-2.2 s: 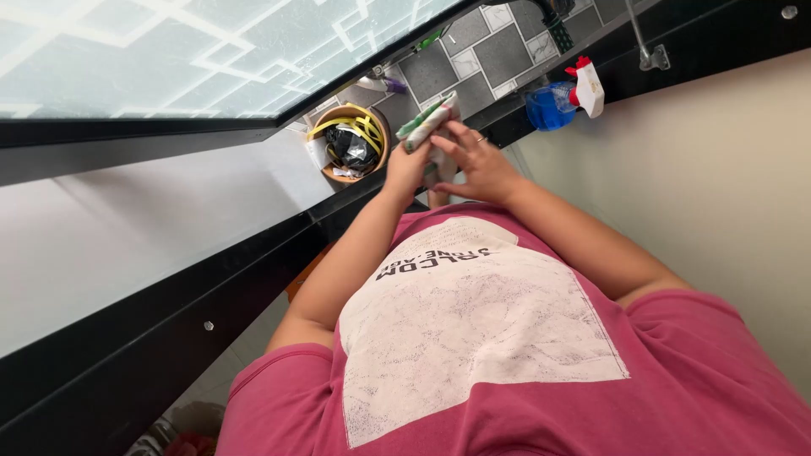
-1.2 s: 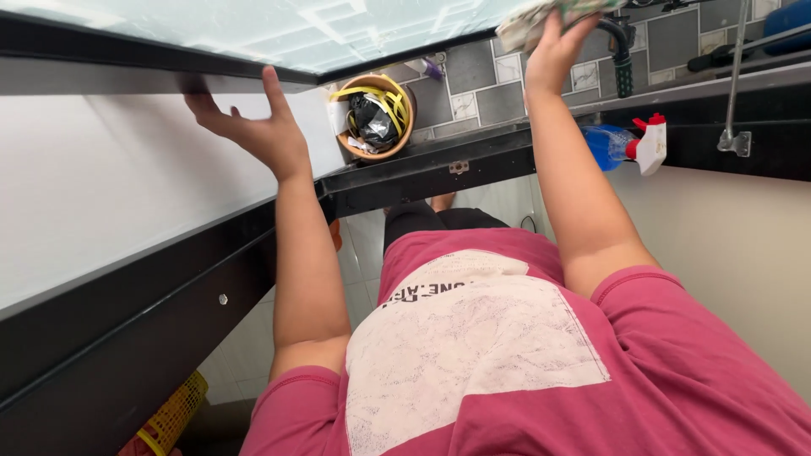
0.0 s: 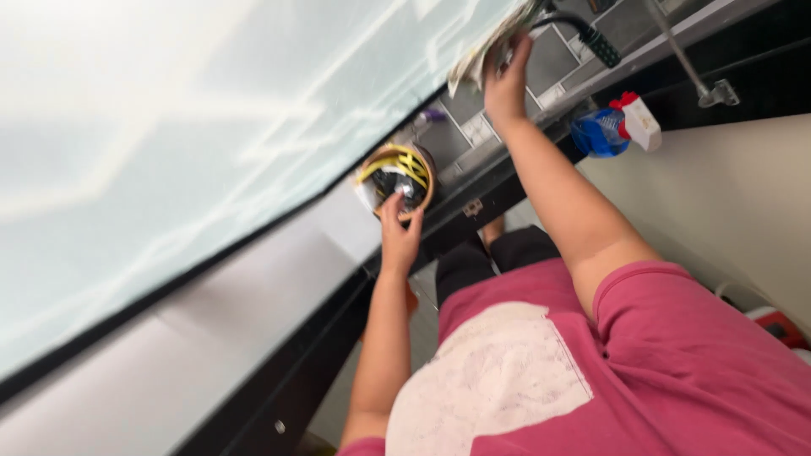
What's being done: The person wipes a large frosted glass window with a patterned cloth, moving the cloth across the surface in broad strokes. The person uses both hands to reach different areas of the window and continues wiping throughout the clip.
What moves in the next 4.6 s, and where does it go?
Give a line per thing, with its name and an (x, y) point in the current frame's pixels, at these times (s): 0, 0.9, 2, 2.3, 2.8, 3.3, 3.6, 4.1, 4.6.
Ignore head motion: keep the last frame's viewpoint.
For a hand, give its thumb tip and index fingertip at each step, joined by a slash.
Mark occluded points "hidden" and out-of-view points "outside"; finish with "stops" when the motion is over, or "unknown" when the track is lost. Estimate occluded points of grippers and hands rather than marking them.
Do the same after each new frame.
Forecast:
white and green patterned cloth: (490, 48) (497, 35) (435, 86) (404, 118) (355, 153) (396, 126) (400, 129) (361, 149) (322, 180)
left hand: (418, 211)/(401, 192) (408, 207)/(397, 190) (416, 196)/(402, 174) (423, 185)/(410, 163) (416, 179)/(406, 159) (405, 187)/(399, 171) (384, 151)/(389, 142) (349, 155)/(352, 158) (325, 178)/(309, 191)
right hand: (490, 48)/(523, 22) (489, 49)/(513, 23) (411, 114)/(456, 83) (385, 131)/(417, 103) (319, 177)/(340, 153) (388, 140)/(418, 108) (411, 165)/(396, 134) (441, 181)/(421, 157) (474, 151)/(448, 147)

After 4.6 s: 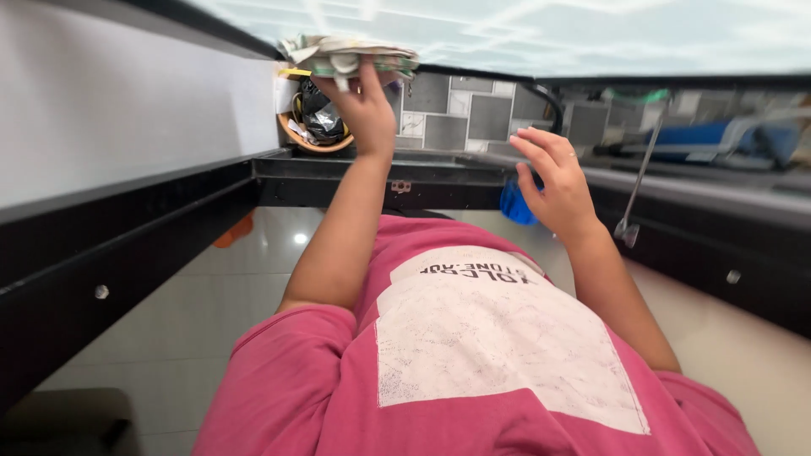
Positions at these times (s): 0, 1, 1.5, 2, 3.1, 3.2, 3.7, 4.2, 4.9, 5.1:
white and green patterned cloth: (351, 58) (327, 58) (326, 58) (332, 58) (315, 58) (315, 59) (304, 52) (280, 55) (282, 65) (298, 69)
left hand: (362, 60)/(319, 53) (325, 60)/(323, 53) (327, 58)/(337, 57) (340, 56)/(305, 45) (301, 58)/(285, 53) (300, 59)/(282, 54) (317, 49)/(280, 42) (274, 56)/(247, 42) (260, 75)/(256, 66) (282, 76)/(288, 68)
right hand: (522, 162)/(513, 143) (473, 88)/(489, 50) (434, 98)/(436, 54) (430, 91)/(412, 52) (440, 94)/(409, 64) (440, 95)/(409, 65) (443, 94)/(414, 65) stops

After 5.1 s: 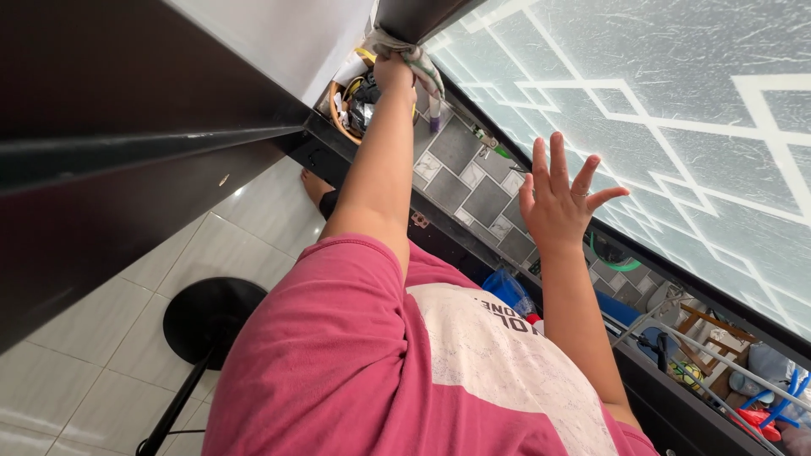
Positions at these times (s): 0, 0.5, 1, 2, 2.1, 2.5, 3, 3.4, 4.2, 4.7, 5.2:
white and green patterned cloth: (409, 58) (407, 58) (403, 65) (450, 97) (478, 128) (413, 63) (470, 86) (454, 69) (523, 65) (445, 79) (477, 123)
left hand: (392, 54)/(401, 51) (389, 53)/(403, 51) (395, 54)/(394, 51) (436, 88)/(426, 84) (474, 123)/(468, 121) (405, 50)/(407, 49) (477, 82)/(452, 58) (460, 72)/(433, 46) (532, 101)/(529, 53) (440, 82)/(414, 56) (474, 121)/(449, 101)
right hand: (536, 170)/(537, 140) (538, 174)/(536, 147) (534, 179)/(529, 146) (535, 181)/(534, 147) (536, 181)/(535, 148) (535, 180)/(532, 148) (534, 181)/(532, 150) (529, 181)/(533, 152) (525, 188)/(529, 158) (519, 191)/(526, 158) (496, 217)/(509, 182)

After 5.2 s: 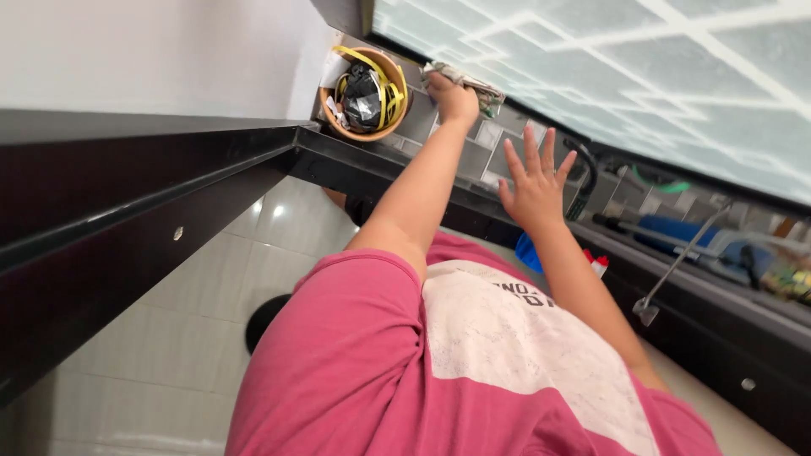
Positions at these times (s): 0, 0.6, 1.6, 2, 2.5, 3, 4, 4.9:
white and green patterned cloth: (464, 86) (488, 86) (508, 98) (521, 99) (523, 104) (580, 137) (571, 127) (524, 111)
left hand: (460, 86)/(429, 73) (470, 83)/(474, 90) (450, 132)/(445, 126) (436, 144)/(429, 136) (419, 155)/(416, 148) (418, 92)/(399, 58) (434, 121)/(430, 109) (420, 134)/(421, 131)
right hand: (500, 180)/(503, 141) (474, 142)/(468, 100) (484, 113)/(494, 107) (518, 88)/(506, 96) (518, 84)/(529, 98) (581, 146)/(597, 142) (572, 133)/(579, 143) (526, 112)/(530, 108)

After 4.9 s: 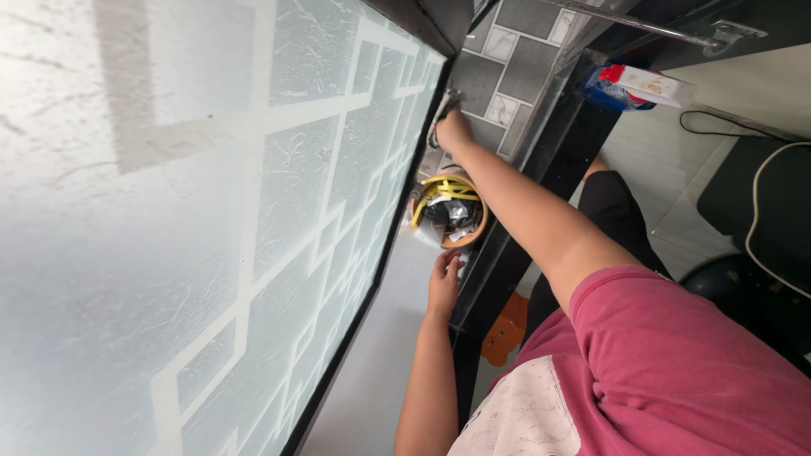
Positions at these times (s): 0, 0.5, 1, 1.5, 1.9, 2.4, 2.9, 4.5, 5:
white and green patterned cloth: (444, 117) (425, 154) (424, 164) (417, 171) (446, 83) (445, 106) (420, 186) (391, 250) (374, 279)
left hand: (455, 258)/(455, 248) (450, 257)/(452, 250) (442, 251)/(443, 242) (442, 252)/(442, 243) (438, 259)/(440, 251) (445, 258)/(444, 251) (445, 258)/(446, 250) (442, 315)/(434, 307) (425, 310)/(417, 300)
right hand: (443, 117)/(442, 105) (419, 171)/(422, 160) (425, 180)/(427, 164) (418, 179)/(419, 150) (453, 85)/(452, 63) (443, 117)/(456, 85) (432, 186)/(416, 179) (402, 257)/(399, 250) (375, 278)/(371, 270)

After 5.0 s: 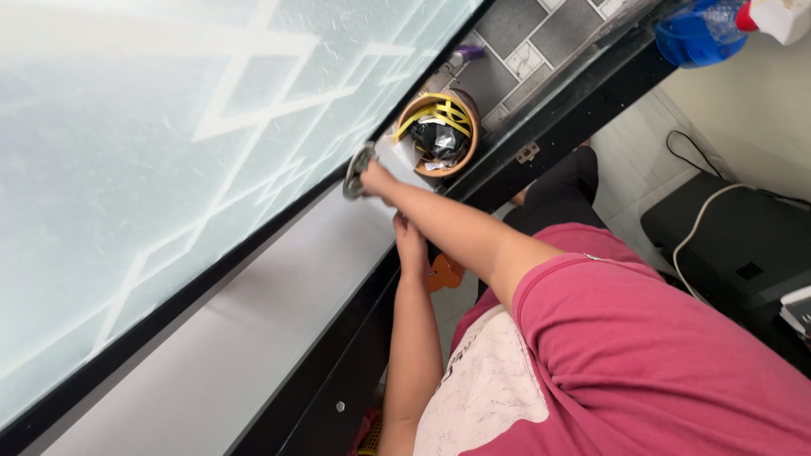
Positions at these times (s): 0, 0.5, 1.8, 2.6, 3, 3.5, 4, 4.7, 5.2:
white and green patterned cloth: (359, 171) (446, 40) (292, 153) (146, 238) (272, 180) outside (296, 169) outside (112, 316)
left hand: (417, 210)/(407, 200) (408, 201)/(408, 192) (364, 121)/(307, 88) (240, 196)/(153, 203) (309, 156)/(273, 151) unknown
right hand: (361, 169)/(358, 161) (442, 47)/outside (397, 168)/(329, 187) (464, 1)/outside (462, 7)/outside (455, 14)/(385, 11) (450, 12)/(377, 17) (418, 56)/(339, 32) (296, 179)/(210, 232)

